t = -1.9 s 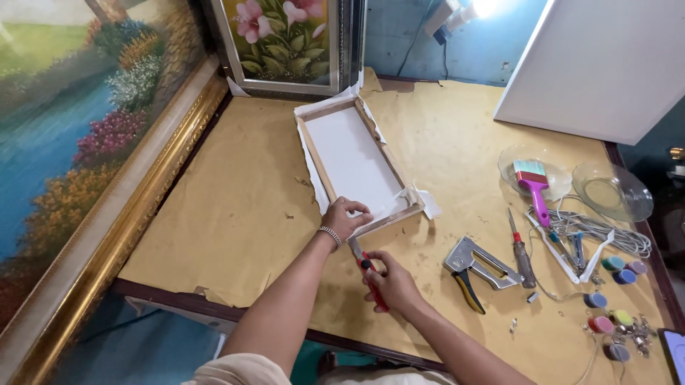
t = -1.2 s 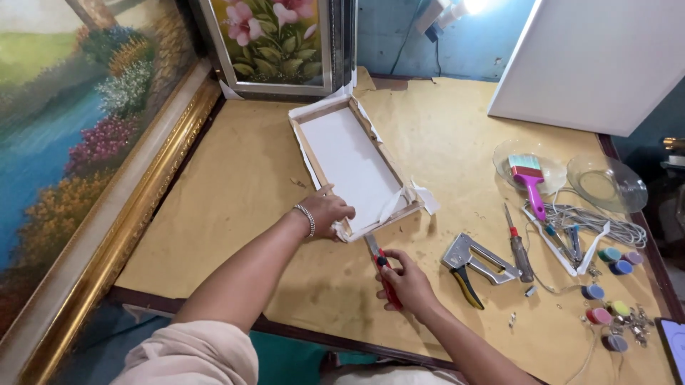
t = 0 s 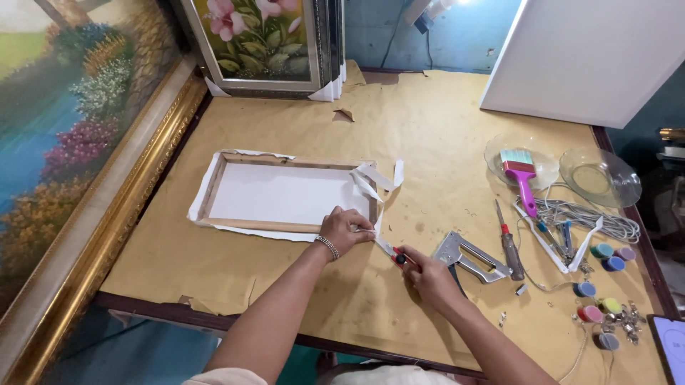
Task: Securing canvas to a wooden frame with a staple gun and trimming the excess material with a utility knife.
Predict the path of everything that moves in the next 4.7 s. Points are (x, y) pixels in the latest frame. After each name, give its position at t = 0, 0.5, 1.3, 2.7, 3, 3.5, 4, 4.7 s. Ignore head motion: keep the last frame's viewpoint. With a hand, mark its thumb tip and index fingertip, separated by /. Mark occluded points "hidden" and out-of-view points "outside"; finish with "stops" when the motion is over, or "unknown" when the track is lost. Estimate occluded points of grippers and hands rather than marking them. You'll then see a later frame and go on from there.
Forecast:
wooden frame with white canvas: (285, 195) (288, 195) (292, 198) (326, 203) (327, 201) (345, 197) (346, 191) (350, 183)
red utility knife: (401, 259) (383, 263) (392, 267) (380, 263) (379, 251) (351, 274) (359, 265) (343, 286)
white canvas offcut strips: (378, 181) (377, 182) (382, 181) (401, 167) (399, 163) (406, 152) (396, 153) (389, 149)
left hand: (375, 236)/(370, 230) (373, 234)/(370, 228) (364, 231)/(361, 228) (379, 227)/(369, 221) (366, 220)/(358, 219) (391, 194)/(388, 198) (340, 232)/(338, 236) (301, 268)/(309, 252)
right hand: (402, 275)/(393, 257) (381, 263)/(377, 250) (394, 272)/(389, 258) (378, 261)/(380, 246) (377, 253)/(379, 239) (351, 273)/(347, 261) (357, 264)/(356, 251) (345, 288)/(339, 275)

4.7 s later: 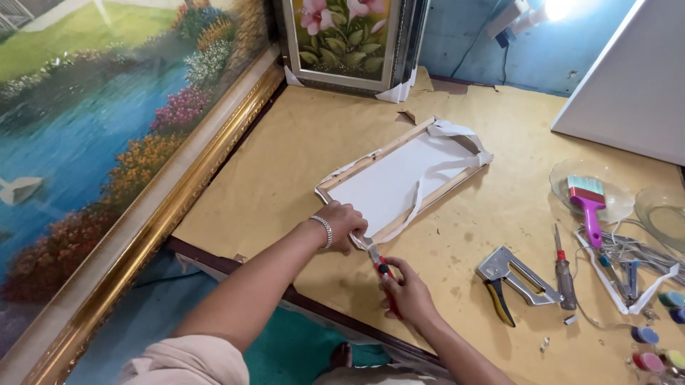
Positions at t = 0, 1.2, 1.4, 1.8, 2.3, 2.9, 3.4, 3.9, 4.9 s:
wooden frame with white canvas: (405, 180) (381, 172) (381, 173) (379, 173) (367, 171) (368, 173) (364, 173) stops
red utility knife: (384, 274) (418, 273) (420, 277) (416, 273) (414, 263) (417, 261) (420, 265) (427, 257) (421, 248)
white canvas offcut strips: (449, 153) (409, 138) (410, 136) (409, 136) (390, 132) (391, 134) (383, 131) (381, 128) (386, 124)
left hand: (345, 251)/(354, 238) (402, 246)/(397, 242) (403, 244)/(398, 241) (404, 244)/(400, 242) (406, 240)/(402, 238) (405, 239)/(402, 237) (400, 229)/(399, 227) (399, 240)/(398, 235) (397, 230)/(394, 227)
right hand: (386, 275)/(381, 263) (416, 282)/(414, 262) (423, 287)/(419, 270) (416, 281)/(417, 262) (414, 271)/(412, 256) (419, 269)/(417, 253) (420, 272)/(420, 256) (426, 266)/(424, 249) (425, 263)/(418, 248)

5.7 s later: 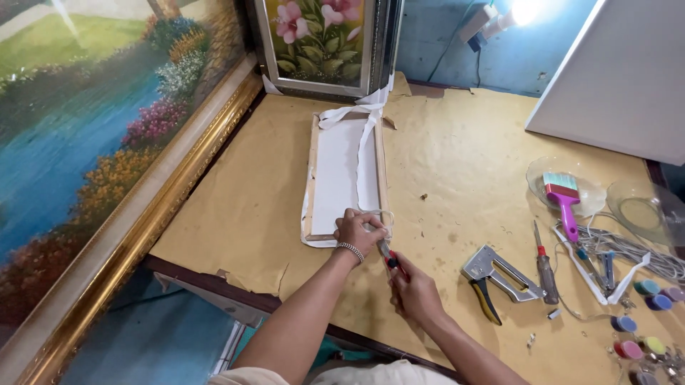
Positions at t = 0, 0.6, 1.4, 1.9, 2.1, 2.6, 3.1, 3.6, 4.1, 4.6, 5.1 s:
wooden frame with white canvas: (346, 174) (351, 172) (357, 171) (358, 168) (359, 166) (357, 167) (361, 167) (358, 167) (365, 167) stops
red utility knife: (393, 264) (425, 254) (424, 239) (426, 231) (425, 234) (426, 231) (402, 249) (407, 251) (417, 238) (430, 246) (431, 242)
left hand: (384, 232)/(382, 230) (416, 232)/(406, 219) (411, 218)/(410, 214) (419, 212)/(417, 212) (410, 208)/(408, 208) (417, 209)/(416, 210) (411, 200)/(415, 210) (402, 217)/(387, 209) (401, 218)/(404, 222) (407, 211)/(414, 218) (420, 214)/(418, 215)
right hand: (396, 268)/(389, 253) (414, 260)/(420, 242) (422, 246)/(422, 229) (424, 235)/(426, 221) (425, 239)/(423, 224) (425, 237)/(424, 223) (403, 253)/(397, 236) (409, 253)/(406, 237) (418, 240)/(414, 225) (433, 248)/(425, 234) (432, 246)/(432, 230)

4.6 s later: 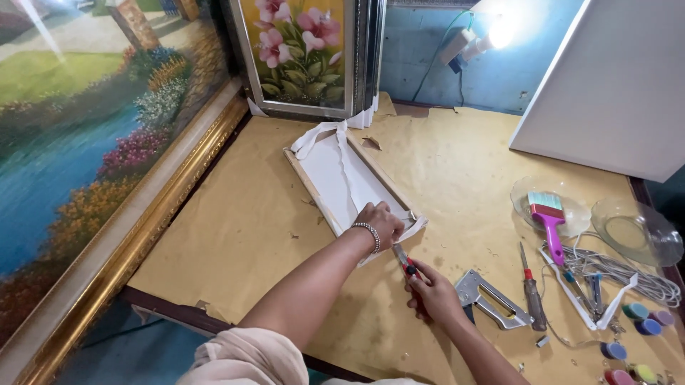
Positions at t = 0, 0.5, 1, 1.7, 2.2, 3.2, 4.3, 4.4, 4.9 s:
wooden frame with white canvas: (348, 187) (349, 188) (348, 187) (350, 190) (350, 186) (348, 188) (348, 188) (348, 189) (311, 216)
red utility knife: (411, 273) (413, 267) (402, 273) (388, 288) (390, 289) (382, 276) (385, 286) (385, 285) (409, 280)
white canvas offcut strips: (340, 140) (339, 141) (338, 143) (337, 144) (338, 144) (336, 141) (336, 140) (337, 140) (254, 195)
left hand: (389, 235)/(396, 242) (403, 237)/(401, 238) (404, 236)/(402, 237) (398, 229)/(399, 235) (374, 269)/(368, 258) (365, 257)/(363, 257) (352, 264)/(351, 256) (355, 261)/(352, 256) (388, 256)/(383, 253)
right hand: (413, 276)/(406, 260) (414, 272)/(414, 255) (406, 280)/(403, 261) (393, 290)/(386, 273) (391, 292)/(386, 276) (392, 283)/(380, 264) (389, 291)/(382, 275) (389, 289)/(382, 276) (412, 286)/(406, 271)

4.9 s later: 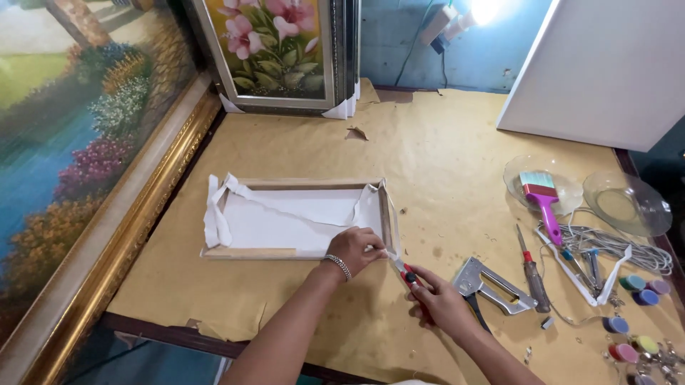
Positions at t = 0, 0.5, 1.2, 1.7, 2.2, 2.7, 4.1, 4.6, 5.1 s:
wooden frame with white canvas: (302, 219) (301, 224) (296, 229) (293, 231) (292, 232) (292, 231) (295, 235) (297, 231) (299, 229)
red utility knife: (411, 278) (407, 268) (394, 269) (387, 281) (378, 276) (334, 289) (356, 290) (362, 276) (363, 267)
white canvas offcut strips: (238, 203) (233, 215) (228, 221) (226, 221) (223, 222) (223, 221) (225, 231) (228, 238) (232, 241)
left hand: (386, 254)/(380, 251) (393, 245)/(388, 245) (391, 244)/(386, 244) (381, 247)/(377, 244) (384, 241)/(390, 239) (383, 236)/(384, 239) (357, 241)/(370, 234) (371, 232)/(379, 236) (377, 225)/(380, 226)
right hand: (414, 284)/(406, 268) (413, 274)/(402, 254) (395, 277)/(394, 251) (387, 288)/(389, 265) (378, 284)/(384, 262) (330, 293)/(337, 270) (353, 291)/(357, 270) (361, 284)/(366, 262) (361, 275)/(368, 254)

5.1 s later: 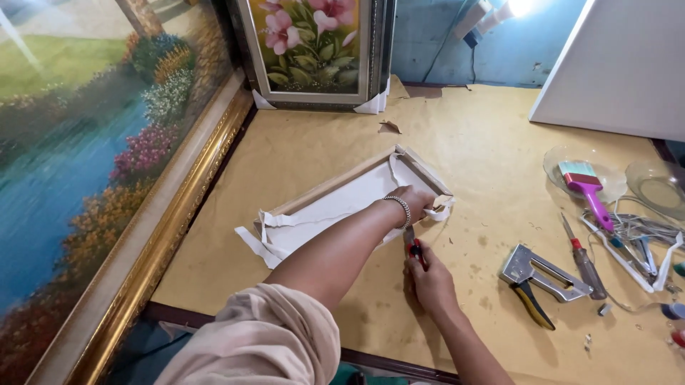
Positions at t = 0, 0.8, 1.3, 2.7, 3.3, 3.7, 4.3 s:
red utility knife: (414, 251) (452, 269) (457, 280) stops
white canvas offcut strips: (277, 229) (300, 219) (403, 175) (430, 183) outside outside hidden
left hand: (421, 212)/(423, 214) (342, 220)/(339, 223) (396, 173)/(385, 160) (428, 168)/(415, 168) (622, 265)/(618, 269) (581, 371)/(607, 345) (387, 244)/(381, 242)
right hand: (414, 259)/(416, 239) (451, 282)/(458, 259) (446, 251)/(476, 219) (428, 194)/(417, 166) (616, 344)/(631, 355) (654, 319)/(630, 318) (461, 211)/(451, 216)

